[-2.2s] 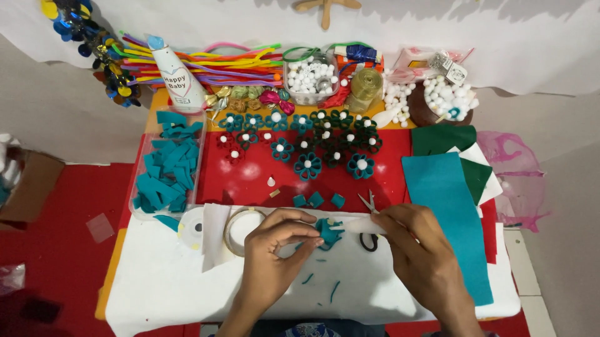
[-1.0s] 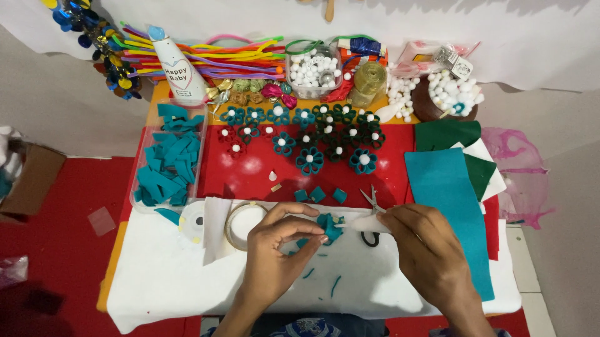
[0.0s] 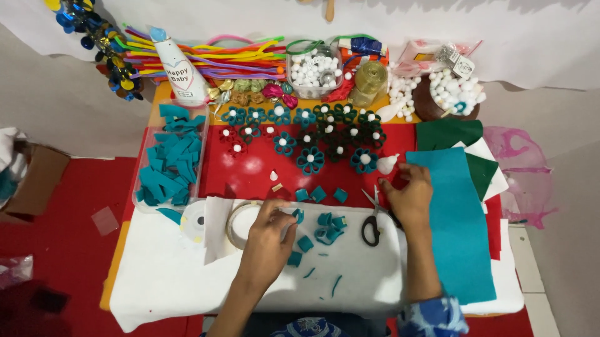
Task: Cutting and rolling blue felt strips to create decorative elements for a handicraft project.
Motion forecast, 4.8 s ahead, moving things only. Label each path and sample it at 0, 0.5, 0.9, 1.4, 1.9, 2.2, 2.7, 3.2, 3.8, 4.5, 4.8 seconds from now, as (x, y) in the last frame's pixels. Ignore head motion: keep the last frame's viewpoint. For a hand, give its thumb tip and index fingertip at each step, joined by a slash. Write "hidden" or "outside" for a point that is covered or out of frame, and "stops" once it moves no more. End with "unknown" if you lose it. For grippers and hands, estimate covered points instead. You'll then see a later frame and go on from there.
teal felt petal loop: (298, 216) (298, 218) (304, 213) (312, 216) stops
left hand: (295, 225)/(296, 220) (295, 227)/(296, 222) (300, 220)/(301, 220) (305, 220)/(307, 217) (306, 221)/(306, 218) (305, 222)/(307, 220) (306, 215)/(308, 202) (305, 214)/(309, 208) (297, 220)/(312, 202) (299, 222)/(315, 206) (301, 221)/(314, 207)
right hand: (383, 180)/(400, 166) (335, 220)/(328, 211) (329, 214)/(322, 215) (313, 228)/(320, 219) (318, 224)/(318, 220) (316, 225)/(315, 221) (321, 216)/(320, 211) (317, 218)/(317, 216) (329, 222)/(321, 214) (323, 225)/(318, 210) (320, 225)/(317, 211)

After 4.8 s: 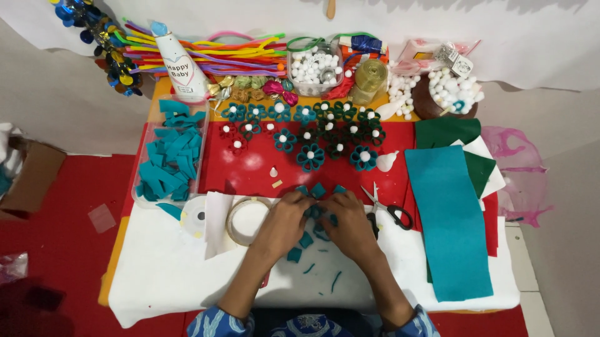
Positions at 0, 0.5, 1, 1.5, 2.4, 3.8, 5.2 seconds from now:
teal felt petal loop: (313, 212) (312, 212) (304, 211) (304, 211) (305, 209) (335, 232) (325, 227)
left hand: (302, 215)/(315, 201) (305, 220)/(315, 196) (286, 215)/(308, 192) (303, 215)/(299, 208) (298, 212)/(298, 210) (330, 226)/(332, 216) (319, 218)/(316, 213)
right hand: (320, 219)/(318, 205) (342, 218)/(336, 202) (374, 194)/(390, 176) (386, 179)/(402, 166) (387, 178)/(394, 169) (342, 234)/(342, 219) (339, 238)/(345, 223)

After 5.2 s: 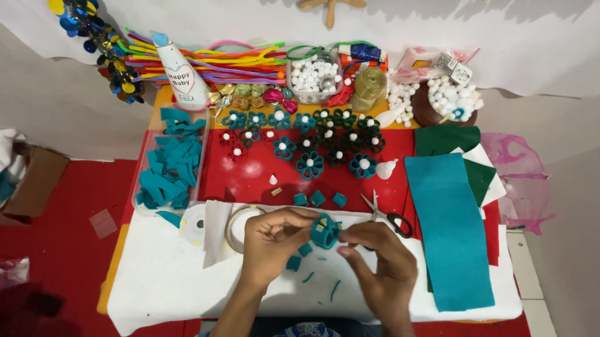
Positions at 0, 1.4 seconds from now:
teal felt petal loop: (322, 239) (336, 244)
partly assembled teal felt flower: (325, 230) (345, 242)
left hand: (317, 229)/(314, 224) (337, 249)/(344, 224)
right hand: (336, 249)/(342, 235) (352, 247)/(358, 232)

